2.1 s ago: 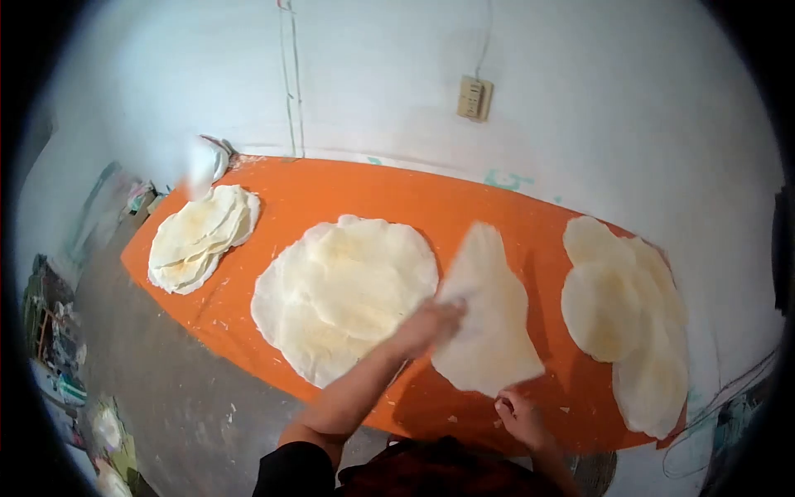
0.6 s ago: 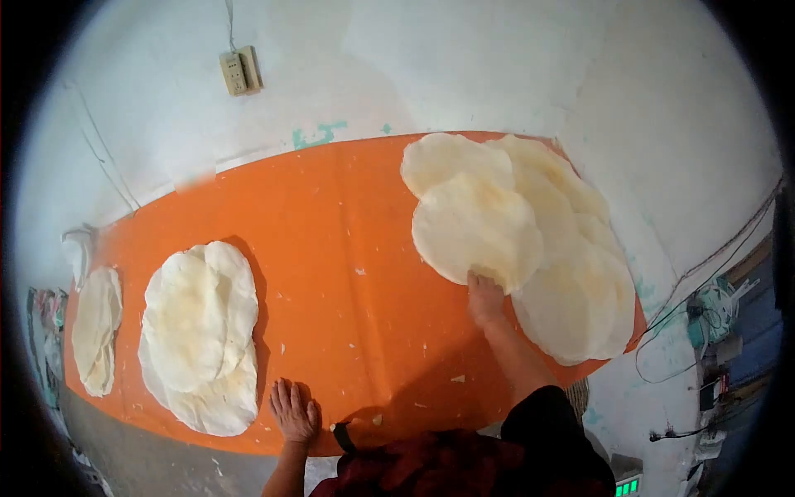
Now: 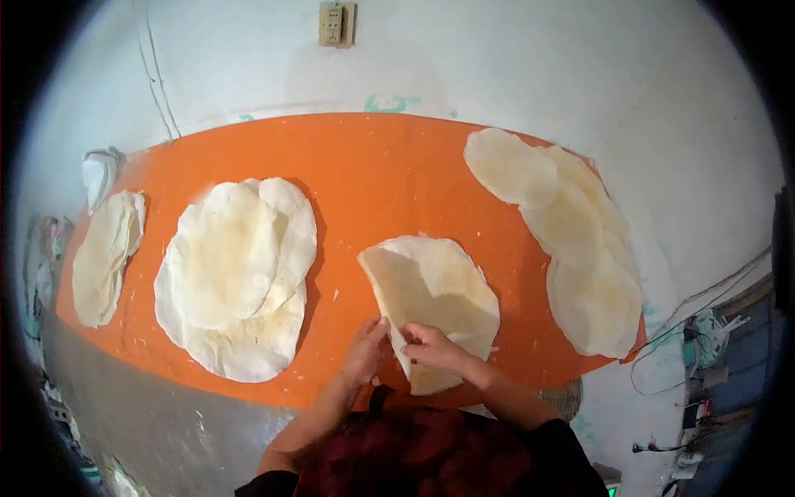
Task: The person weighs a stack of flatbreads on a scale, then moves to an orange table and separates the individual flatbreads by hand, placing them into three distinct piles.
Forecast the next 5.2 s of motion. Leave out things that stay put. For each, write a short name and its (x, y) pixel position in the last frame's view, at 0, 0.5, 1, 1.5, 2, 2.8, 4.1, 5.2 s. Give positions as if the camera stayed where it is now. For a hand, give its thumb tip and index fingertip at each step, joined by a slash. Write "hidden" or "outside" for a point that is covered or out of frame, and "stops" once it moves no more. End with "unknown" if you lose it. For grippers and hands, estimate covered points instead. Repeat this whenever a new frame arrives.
round pale flatbread: (435, 304) (432, 313) (462, 269) (439, 190) (223, 258) (276, 258) stops
round pale flatbread: hidden (368, 313) (320, 289) (206, 276) (183, 296) hidden hidden hidden
round pale flatbread: (593, 307) (593, 307) (593, 307) (593, 307) (593, 307) (593, 307) (597, 299) (504, 303)
left hand: (384, 325)/(389, 319) (385, 345)/(393, 345) (291, 288)/(300, 293) (184, 326)/(190, 321) (166, 365)/(170, 363) (334, 356)/(338, 357) (480, 355)/(476, 356) (448, 308)/(456, 308)
right hand: (405, 347)/(400, 337) (401, 358)/(401, 340) (496, 283)/(489, 280) (459, 162)/(454, 152) (263, 304)/(251, 297) (459, 310)/(465, 291) (572, 332)/(576, 322) (474, 355)/(483, 321)

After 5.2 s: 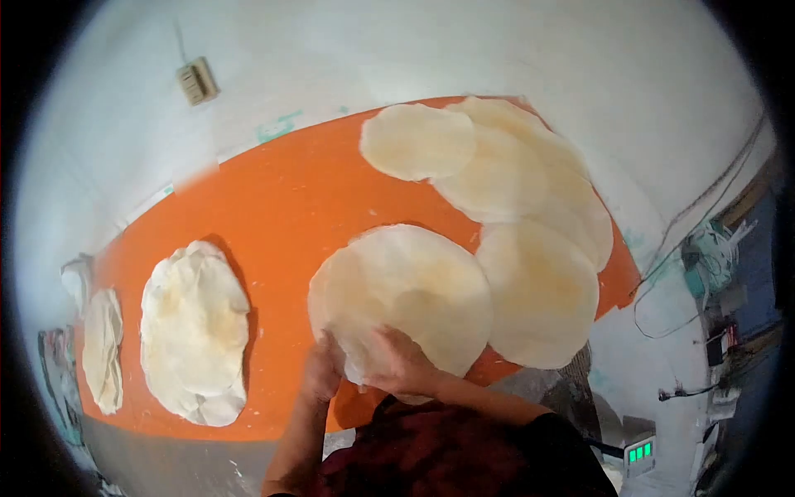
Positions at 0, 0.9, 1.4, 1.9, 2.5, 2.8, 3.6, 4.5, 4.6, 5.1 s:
round pale flatbread: (404, 304) (340, 297) (302, 282) (195, 244) (189, 296) (194, 307) stops
round pale flatbread: hidden (80, 357) (100, 333) (94, 337) (94, 337) (94, 337) hidden hidden hidden hidden
round pale flatbread: (537, 293) (537, 293) (537, 293) (537, 293) (537, 293) (537, 293) (533, 292) (420, 338) (416, 338) (220, 280)
round pale flatbread: hidden hidden hidden hidden hidden hidden hidden (539, 296) (536, 295) (518, 292)
left hand: (325, 331)/(346, 325) (107, 317)/(112, 319) (118, 313)/(111, 313) (186, 326)/(170, 311) (157, 341)/(140, 330) (189, 302)/(172, 289) (224, 298)/(213, 282) (352, 329)/(361, 328) (348, 328)/(357, 327) (169, 345)/(178, 336)
right hand: (370, 373)/(375, 333) (362, 290)/(365, 267) (303, 284)/(309, 265) (150, 214)/(156, 208) (212, 328)/(201, 327) (218, 341)/(200, 334) (488, 341)/(502, 327) (556, 360)/(561, 365) (557, 359)/(556, 358) (585, 300)/(593, 286)

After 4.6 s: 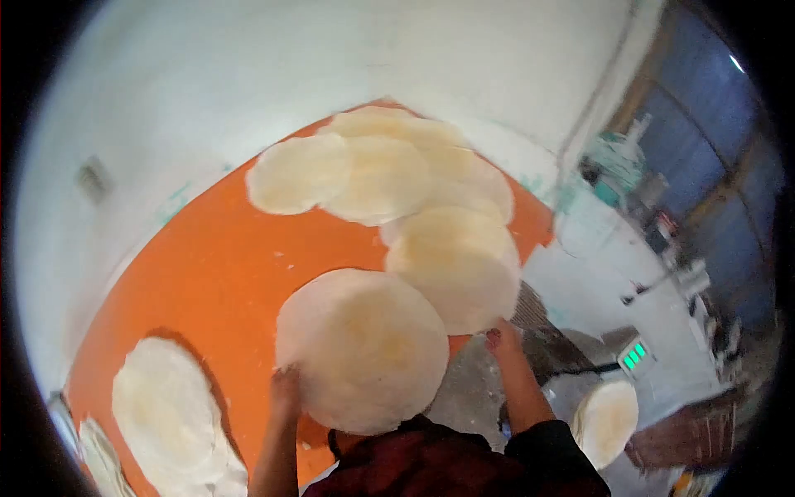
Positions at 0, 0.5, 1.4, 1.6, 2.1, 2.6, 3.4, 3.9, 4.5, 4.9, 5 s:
round pale flatbread: (363, 350) (163, 373) (203, 445) (196, 419) stops
round pale flatbread: (453, 267) (426, 269) (112, 410) (155, 449) (161, 451) stops
round pale flatbread: (376, 179) (376, 179) (376, 179) (376, 179) (376, 179) (376, 179) (360, 213) (344, 249) stops
round pale flatbread: (298, 174) (298, 174) (298, 174) (298, 174) (298, 174) (298, 174) (298, 174) (298, 174) (256, 194) (319, 324) (317, 324)
left hand: (297, 365)/(305, 361) (157, 441)/(160, 430) outside outside (246, 483)/(252, 488) (285, 372)/(260, 363) (286, 365)/(261, 357) (285, 365)/(260, 357) (283, 365)/(258, 358) (263, 383)/(274, 367) (266, 379)/(277, 363)
right hand: (501, 314)/(500, 314) (492, 251)/(495, 236) (101, 409)/(99, 391) (172, 448)/(175, 450) (186, 430)/(189, 431) (351, 248)/(345, 253) (344, 252)/(342, 264) (344, 188)/(347, 189) (262, 198)/(264, 198) (360, 268)/(362, 262) (353, 271)/(349, 254)

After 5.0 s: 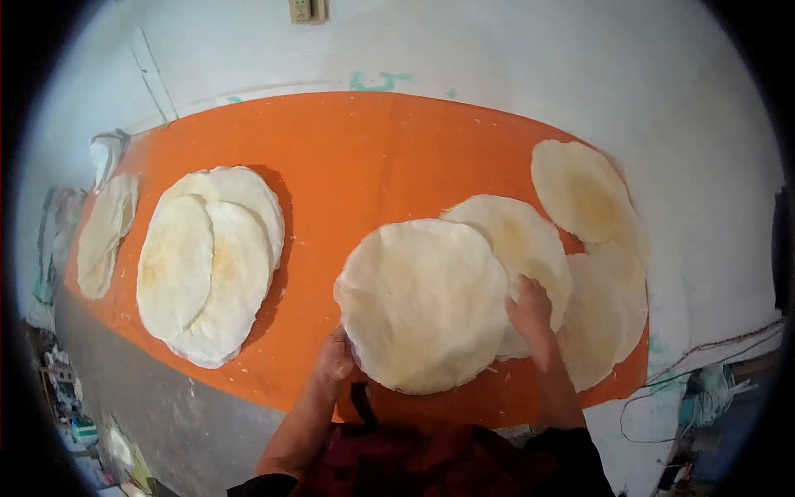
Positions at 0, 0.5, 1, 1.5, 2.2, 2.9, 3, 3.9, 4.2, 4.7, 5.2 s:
round pale flatbread: (514, 261) (514, 261) (514, 261) (514, 261) (514, 261) (514, 261) (514, 261) (499, 276) (461, 302) (427, 338) (507, 289)
round pale flatbread: hidden hidden hidden hidden hidden hidden hidden hidden hidden (365, 364) (269, 265)
round pale flatbread: (422, 304) (435, 296) (438, 301) (476, 278) (440, 283) (225, 234) (227, 245) stops
round pale flatbread: hidden hidden (368, 299) (290, 298) (184, 230) (151, 252) (151, 252) hidden hidden hidden hidden
left hand: (339, 314)/(362, 309) (374, 315)/(388, 310) (390, 344)/(395, 333) (273, 259)/(280, 270) (157, 259)/(160, 257) (144, 319)/(147, 316) (149, 331)/(151, 329) (259, 371)/(263, 368) (321, 378)/(330, 373) (371, 374)/(381, 370) (217, 296)/(234, 290)
right hand: (501, 302)/(511, 283) (388, 354)/(395, 313) (400, 350)/(399, 317) (508, 292)/(500, 290) (479, 252)/(483, 222) (197, 295)/(187, 281) (203, 310)/(193, 292) (460, 330)/(467, 306) (420, 359)/(425, 350) (388, 389)/(403, 352) (533, 300)/(528, 292)

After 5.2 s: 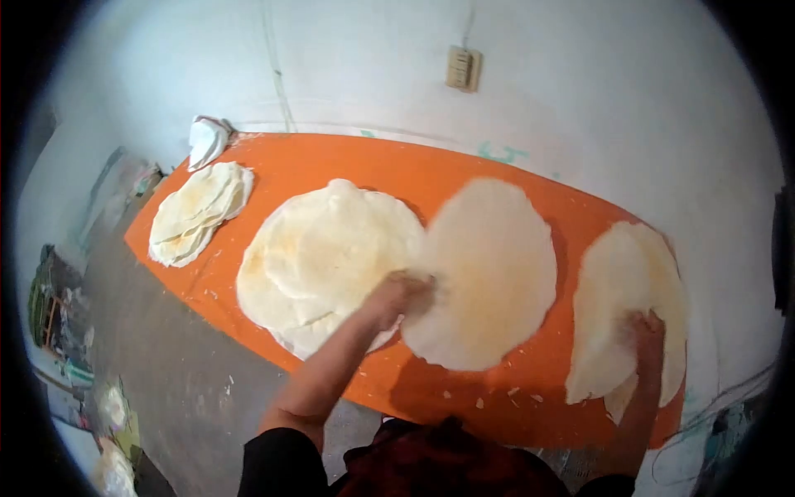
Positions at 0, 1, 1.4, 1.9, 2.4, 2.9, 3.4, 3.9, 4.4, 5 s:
round pale flatbread: (610, 317) (355, 170) (315, 274) (319, 262) (319, 262) (319, 262) (319, 262) (319, 262) (319, 262) hidden
round pale flatbread: (482, 273) (299, 261) hidden hidden hidden hidden hidden hidden hidden hidden
round pale flatbread: (638, 366) (638, 366) (638, 366) (638, 366) (653, 372) (634, 364) (528, 324) (526, 327) (424, 222) (306, 232)
round pale flatbread: hidden hidden hidden (672, 369) (672, 369) (672, 369) (664, 357) (660, 358) (602, 365) (558, 339)
left hand: (423, 290)/(434, 289) (244, 289)/(249, 291) (246, 332)/(251, 331) (430, 372)/(432, 375) (613, 375)/(609, 381) (600, 344)/(599, 350) (474, 355)/(476, 356) (470, 355)/(470, 359) (369, 215)/(376, 212) (271, 263)/(266, 265)
right hand: (634, 313)/(629, 311) (330, 235)/(316, 214) (344, 319)/(336, 308) (544, 362)/(557, 344) (633, 430)/(640, 426) (658, 420)/(658, 420) (643, 378)/(649, 370) (640, 373)/(640, 373) (593, 347)/(594, 355) (557, 303)/(557, 312)

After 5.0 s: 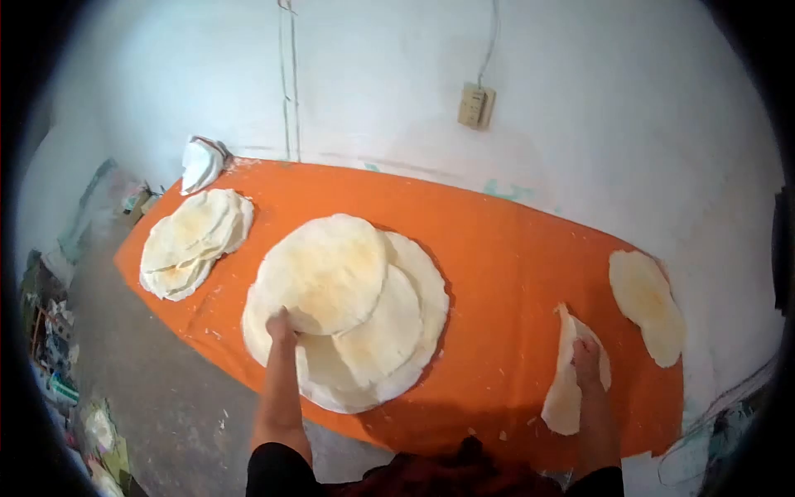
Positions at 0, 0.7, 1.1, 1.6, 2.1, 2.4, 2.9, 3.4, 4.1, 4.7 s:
round pale flatbread: (323, 275) (356, 282) hidden hidden hidden hidden hidden hidden hidden hidden
round pale flatbread: (575, 370) (532, 368) (433, 274) (366, 293) (374, 295) stops
round pale flatbread: (662, 332) (662, 332) (662, 332) (662, 332) (662, 332) (662, 332) (668, 332) (664, 339) (634, 350) (634, 350)
round pale flatbread: (638, 287) (638, 287) (638, 287) (638, 287) (638, 287) (638, 287) (638, 287) (638, 287) (633, 293) (614, 322)
left hand: (284, 306)/(276, 307) (498, 365)/(500, 366) (388, 267)/(399, 255) (366, 348)/(375, 346) (449, 373)/(454, 376) (546, 376)/(538, 358) (556, 371)/(546, 353) (553, 374)/(549, 353) (564, 371)/(557, 354) (567, 369)/(560, 354)
right hand: (577, 339)/(577, 347) (564, 373)/(562, 369) (572, 398)/(570, 401) (546, 392)/(544, 392) (574, 397)/(571, 398) (639, 376)/(633, 374) (663, 355)/(660, 353) (642, 349)/(639, 352) (644, 331)/(648, 322) (644, 307)/(637, 303)

